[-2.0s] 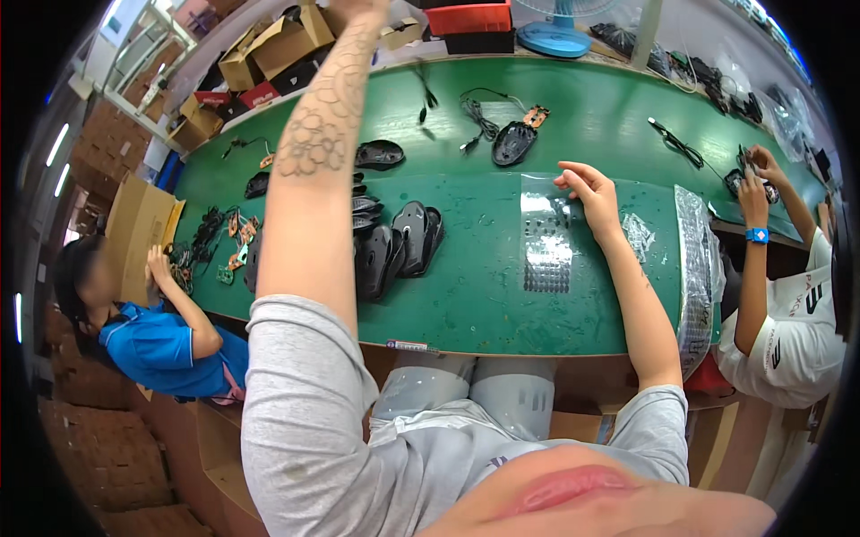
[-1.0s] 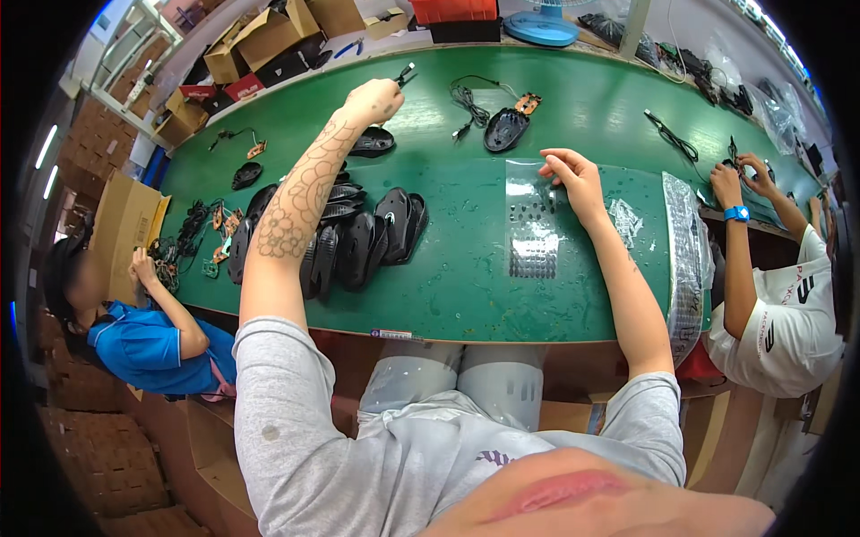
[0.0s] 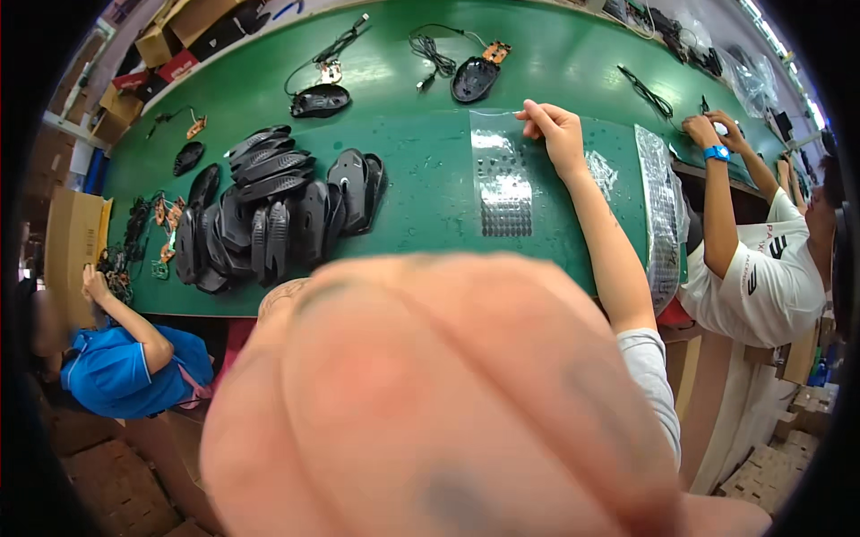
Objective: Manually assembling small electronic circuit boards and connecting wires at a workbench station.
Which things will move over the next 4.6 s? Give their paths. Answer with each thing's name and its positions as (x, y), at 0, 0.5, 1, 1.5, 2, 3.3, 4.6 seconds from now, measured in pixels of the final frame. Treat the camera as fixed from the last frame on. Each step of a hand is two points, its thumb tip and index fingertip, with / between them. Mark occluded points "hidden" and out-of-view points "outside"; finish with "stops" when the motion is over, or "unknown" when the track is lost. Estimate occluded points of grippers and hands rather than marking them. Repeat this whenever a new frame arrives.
left hand: (484, 500)/outside (368, 155)/(340, 131) (479, 155)/(482, 140) stops
right hand: (528, 109)/(519, 118) (531, 111)/(522, 119) (496, 198)/(496, 186) (504, 200)/(507, 185) (503, 197)/(511, 187) (505, 202)/(515, 185) (509, 199)/(520, 186)

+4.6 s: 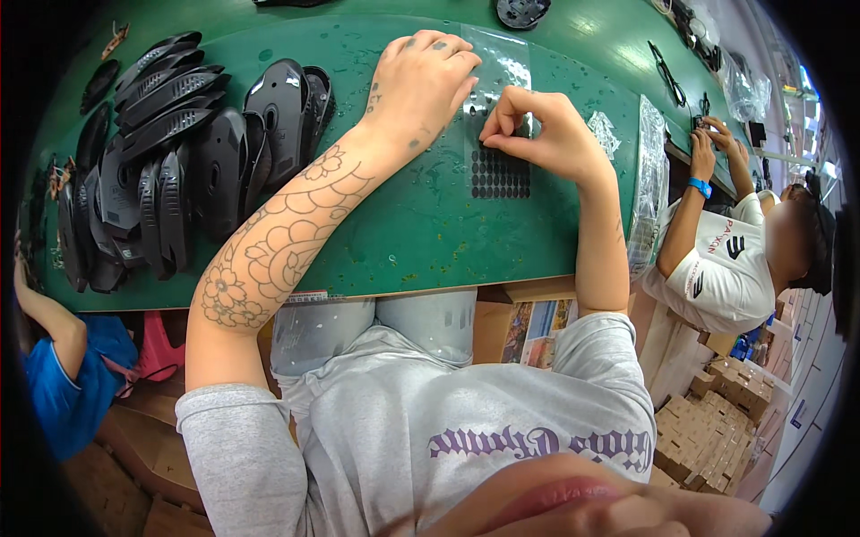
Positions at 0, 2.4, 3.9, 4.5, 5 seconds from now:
right hand: (496, 147)/(519, 136) (482, 149)/(486, 138) (510, 137)/(526, 129) (506, 151)/(514, 141) (507, 152)/(515, 140)

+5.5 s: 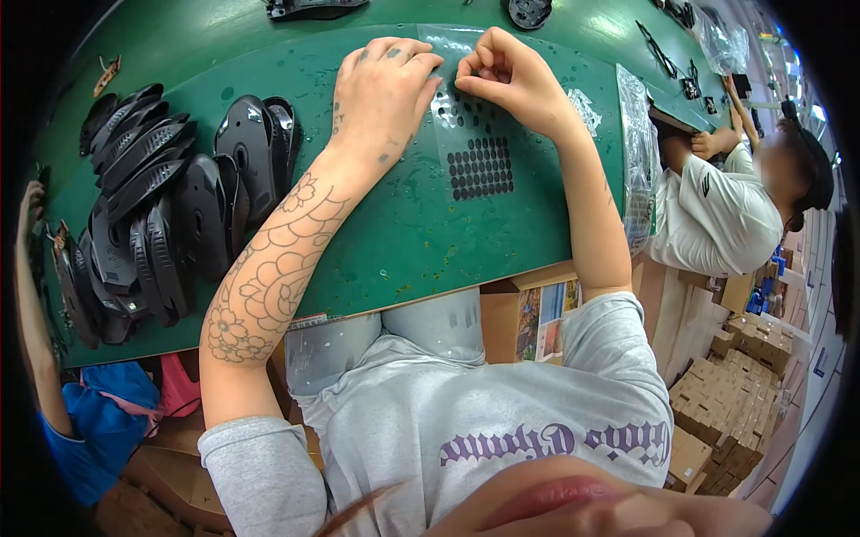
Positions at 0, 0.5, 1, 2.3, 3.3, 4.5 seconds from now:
left hand: (429, 81)/(434, 63) (439, 88)/(445, 75) (441, 91)/(442, 82) (439, 94)/(439, 61) unknown
right hand: (467, 88)/(491, 75) (469, 86)/(493, 70) (466, 82)/(488, 70) (462, 80)/(474, 68) (491, 144)/(489, 134) (488, 95)/(503, 86)

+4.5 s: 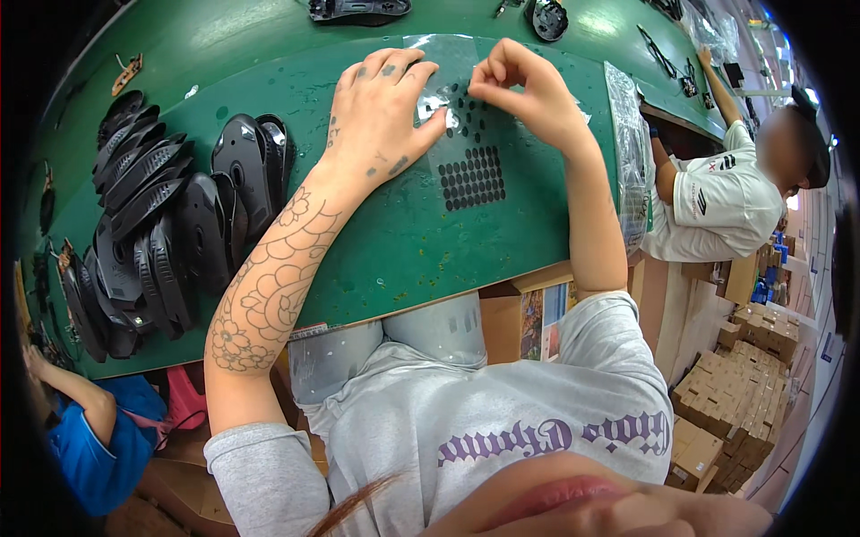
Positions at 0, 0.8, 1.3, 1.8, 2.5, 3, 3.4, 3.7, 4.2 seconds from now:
left hand: (432, 106)/(429, 70) (429, 105)/(426, 67) (430, 105)/(425, 68) (431, 105)/(429, 67) (430, 105)/(428, 67) (429, 106)/(427, 68) (438, 113)/(428, 71) (443, 117)/(433, 73) (446, 120)/(438, 77)
right hand: (473, 103)/(487, 93) (466, 83)/(479, 74) (469, 87)/(476, 73) (495, 57)/(506, 44) (470, 90)/(477, 81) (495, 46)/(510, 39) (484, 141)/(497, 130) (475, 159)/(493, 151) (469, 164)/(494, 157)

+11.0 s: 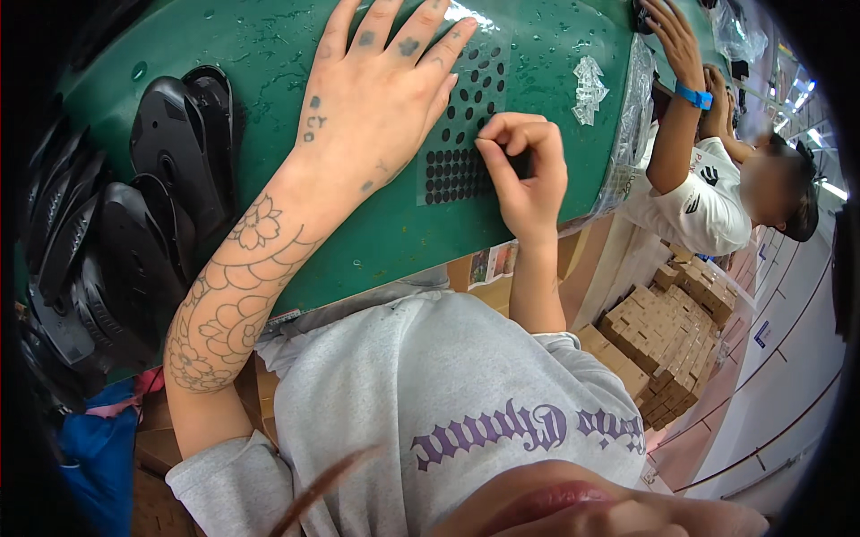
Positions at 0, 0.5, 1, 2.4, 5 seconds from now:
right hand: (485, 150)/(517, 153) (499, 152)/(525, 159) (498, 151)/(528, 157) (487, 118)/(523, 125) (493, 163)/(518, 172)

